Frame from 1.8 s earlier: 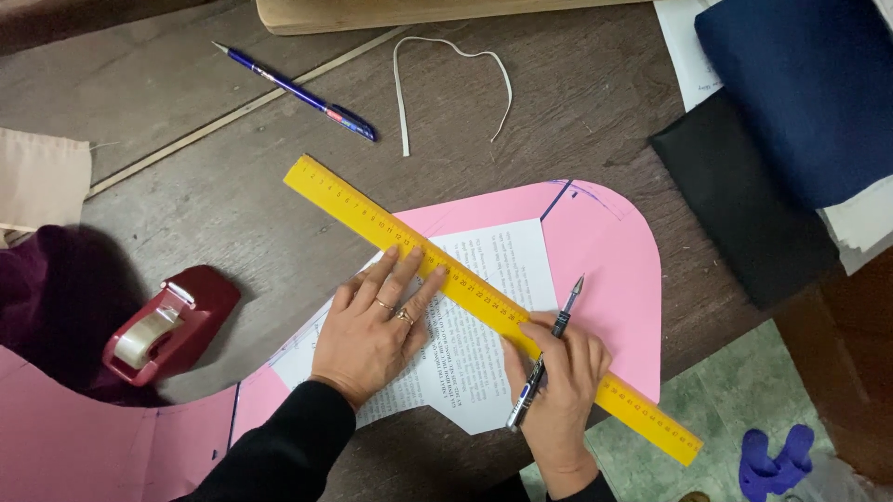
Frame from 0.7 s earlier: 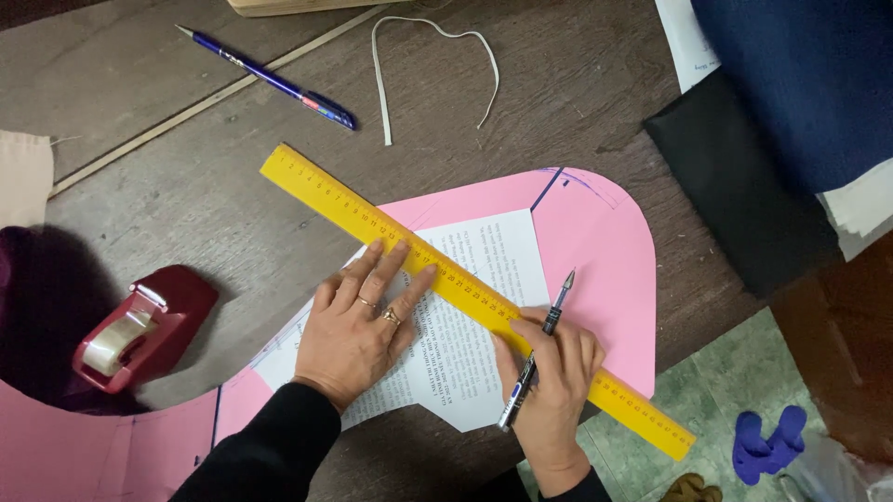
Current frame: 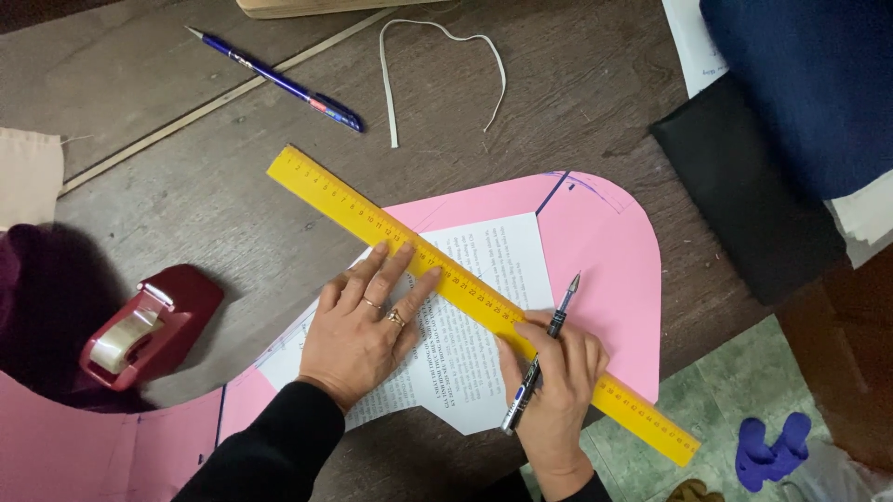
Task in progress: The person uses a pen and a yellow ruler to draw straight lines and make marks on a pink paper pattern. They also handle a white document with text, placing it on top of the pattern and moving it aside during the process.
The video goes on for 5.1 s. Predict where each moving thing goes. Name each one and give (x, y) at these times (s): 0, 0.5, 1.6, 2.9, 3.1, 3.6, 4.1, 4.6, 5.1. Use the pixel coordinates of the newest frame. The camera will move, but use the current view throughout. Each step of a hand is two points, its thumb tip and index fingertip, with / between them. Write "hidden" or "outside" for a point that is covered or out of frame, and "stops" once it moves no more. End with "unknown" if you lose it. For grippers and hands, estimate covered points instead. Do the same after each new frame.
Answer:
yellow ruler: (483, 304) (483, 305) (479, 307) (472, 290) (469, 287) stops
black pen: (541, 353) (542, 353) (481, 306) (540, 205) (518, 205) (508, 206) (506, 217) stops
white printed paper sheet: (426, 325) (426, 325) (426, 325) (414, 339) stops
left hand: (420, 317)/(434, 269) (421, 319)/(435, 271) (422, 319)/(435, 269) (462, 300)/(445, 270) (466, 301)/(436, 259) (462, 316)/(452, 281) (460, 311)/(452, 284) (465, 323)/(460, 292) (459, 296)/(446, 272)
right hand: (494, 337)/(516, 325) (494, 335)/(516, 326) (460, 297)/(445, 275) (515, 202)/(480, 200) (486, 208)/(462, 212) (469, 219)/(452, 208) (466, 233)/(448, 219) (462, 230)/(447, 213) (463, 225)/(448, 218)

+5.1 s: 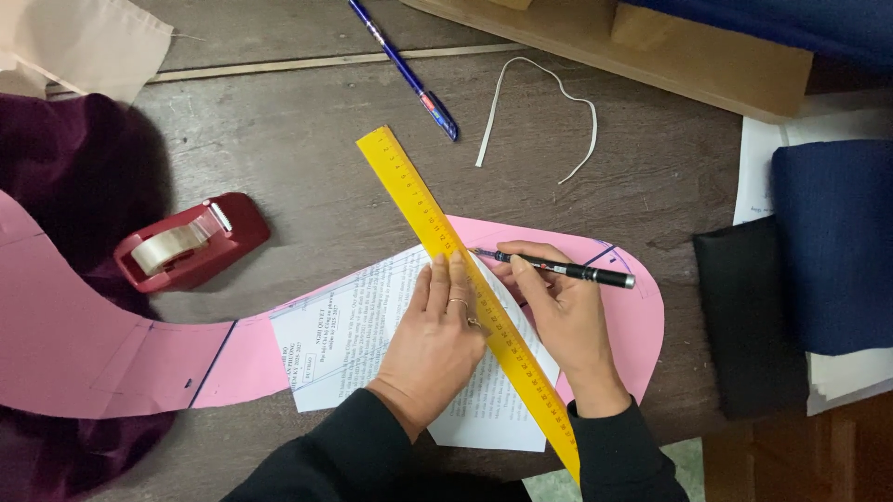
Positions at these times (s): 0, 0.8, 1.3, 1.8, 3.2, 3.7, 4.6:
yellow ruler: (484, 312) (485, 315) (489, 320) (499, 333) (477, 330) (482, 311) (710, 287)
black pen: (554, 266) (574, 295) (605, 346) (661, 380) (497, 364) (491, 332) (705, 268)
pink paper pattern: (254, 357) (254, 357) (254, 357) (254, 357) (254, 357) (248, 362) (250, 379)
left hand: (476, 321)/(471, 294) (463, 324)/(469, 296) (465, 342)/(472, 289) (463, 339)/(473, 287) (375, 354)/(424, 324) (396, 359)/(450, 316) (413, 372)/(477, 321)
right hand: (515, 265)/(502, 251) (531, 287)/(509, 274) (556, 344)/(545, 332) (625, 348)/(613, 323) (484, 365)/(479, 355) (495, 353)/(476, 323) (696, 274)/(694, 261)

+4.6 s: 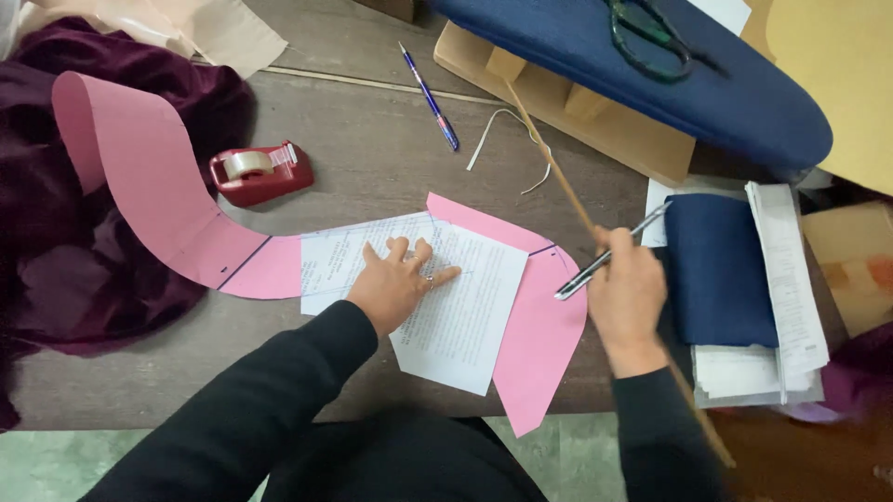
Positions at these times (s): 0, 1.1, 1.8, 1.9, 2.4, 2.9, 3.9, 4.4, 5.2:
yellow ruler: (614, 265) (585, 223) (556, 219) stops
black pen: (611, 252) (567, 197) (461, 265) (456, 261) (458, 257) (531, 236) (671, 260) (612, 233) (487, 143)
white printed paper sheet: (419, 293) (421, 295) (417, 292) (416, 291) (416, 293) (416, 292) (572, 195) (503, 189) (316, 63)
left hand: (400, 296)/(453, 269) (400, 305)/(456, 268) (401, 296)/(448, 270) (397, 295)/(441, 273) (404, 294)/(442, 269) (401, 294)/(448, 270) (318, 335)/(358, 314) unknown
right hand: (606, 258)/(604, 245) (544, 215)/(554, 191) (454, 260)/(441, 257) (452, 259)/(440, 256) (459, 259)/(443, 256) (503, 245)/(517, 234) (648, 245)/(664, 246) (588, 221)/(606, 219) (464, 130)/(479, 137)

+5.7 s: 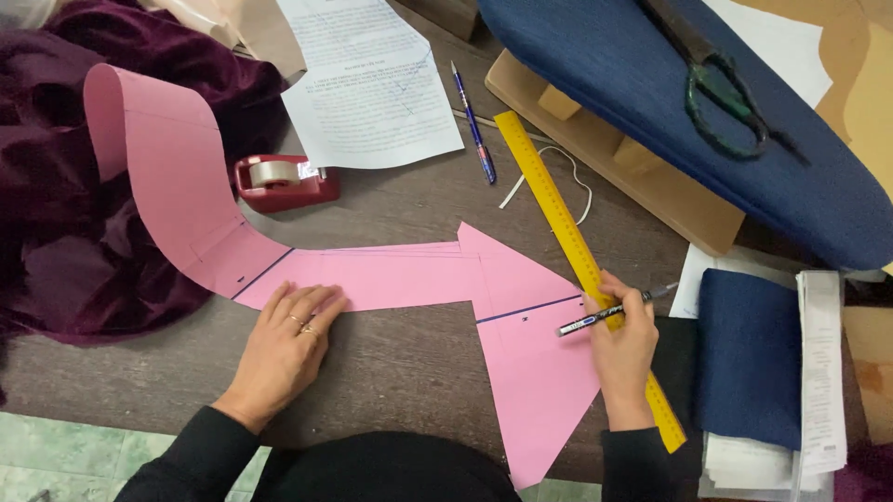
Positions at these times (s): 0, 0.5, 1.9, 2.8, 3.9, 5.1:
black pen: (617, 308) (617, 311) (614, 304) (626, 301) (639, 311) (619, 343)
pink paper pattern: (310, 276) (310, 276) (310, 276) (310, 276) (310, 276) (330, 376)
left hand: (321, 326)/(344, 299) (318, 332)/(342, 304) (312, 338)/(318, 345) (311, 334)/(318, 337) (305, 333)/(314, 334) (236, 426)/(229, 374)
right hand: (585, 302)/(596, 289) (588, 306)/(602, 295) (583, 309)/(598, 294) (596, 305)/(608, 290) (604, 313)/(619, 294) (577, 340)/(604, 317)

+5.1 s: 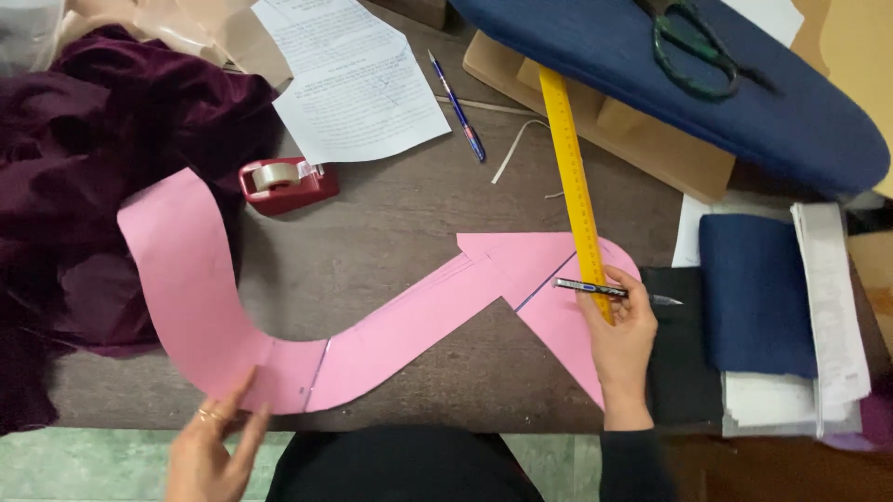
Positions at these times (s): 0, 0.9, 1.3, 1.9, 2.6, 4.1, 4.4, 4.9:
yellow ruler: (586, 244) (371, 251) (275, 137) (252, 154) (192, 362) (395, 425) (313, 411) (267, 338)
black pen: (617, 291) (481, 330) (494, 433) (430, 446) (649, 259) hidden (617, 369) (548, 358)
pink paper pattern: (349, 363) (363, 391) (363, 391) (363, 391) (370, 380) hidden (484, 330) (484, 330)
left hand: (267, 417)/(255, 371) (414, 124)/(413, 143) (347, 202)/(354, 204) (360, 244)/(341, 218) (263, 405)/(278, 348) (444, 399)/(450, 376) (437, 372)/(385, 337) (368, 315)/(357, 289)
right hand: (577, 295)/(600, 269) (435, 325)/(478, 316) (492, 395)/(487, 410) (436, 411)/(446, 411) (611, 277)/(637, 258) unknown

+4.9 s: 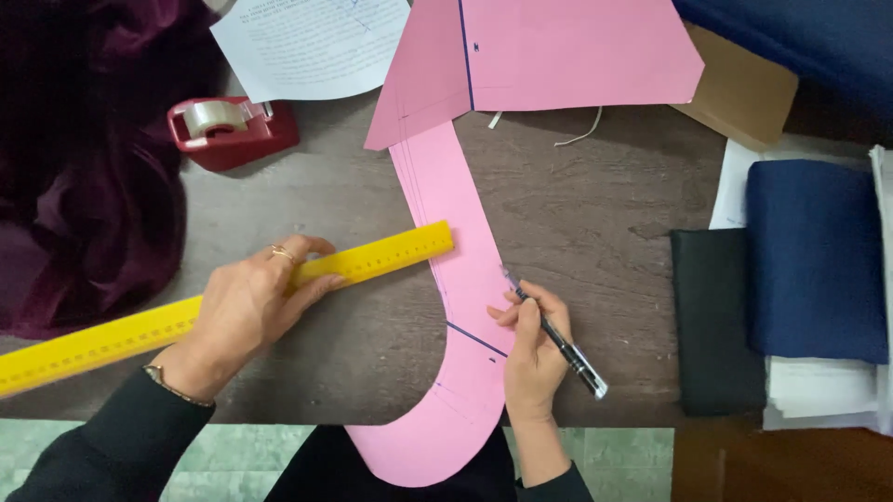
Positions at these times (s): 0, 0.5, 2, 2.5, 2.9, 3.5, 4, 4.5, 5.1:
yellow ruler: (209, 310) (242, 325) (269, 311) (270, 312) (268, 311) (253, 313) (237, 321) (215, 339) (223, 333)
black pen: (554, 332) (562, 334) (566, 331) (567, 331) (564, 328) (550, 341) (542, 340) (594, 400) (580, 420)
pink paper pattern: (473, 300) (473, 300) (473, 300) (473, 300) (473, 300) (473, 300) (476, 304) (525, 365) (509, 388)
left hand: (336, 282)/(324, 251) (364, 299)/(360, 280) (392, 290)/(386, 276) (393, 290)/(387, 277) (389, 286)/(385, 276) (392, 283)/(387, 275) (394, 286)/(387, 277) (340, 267)/(336, 254) (347, 267)/(344, 258)
right hand: (532, 304)/(523, 288) (546, 305)/(537, 289) (550, 306)/(541, 290) (549, 306)/(540, 290) (545, 305)/(539, 287) (525, 315)/(534, 297) (508, 328)/(528, 302) (563, 391)/(571, 370) (548, 416)/(552, 406)

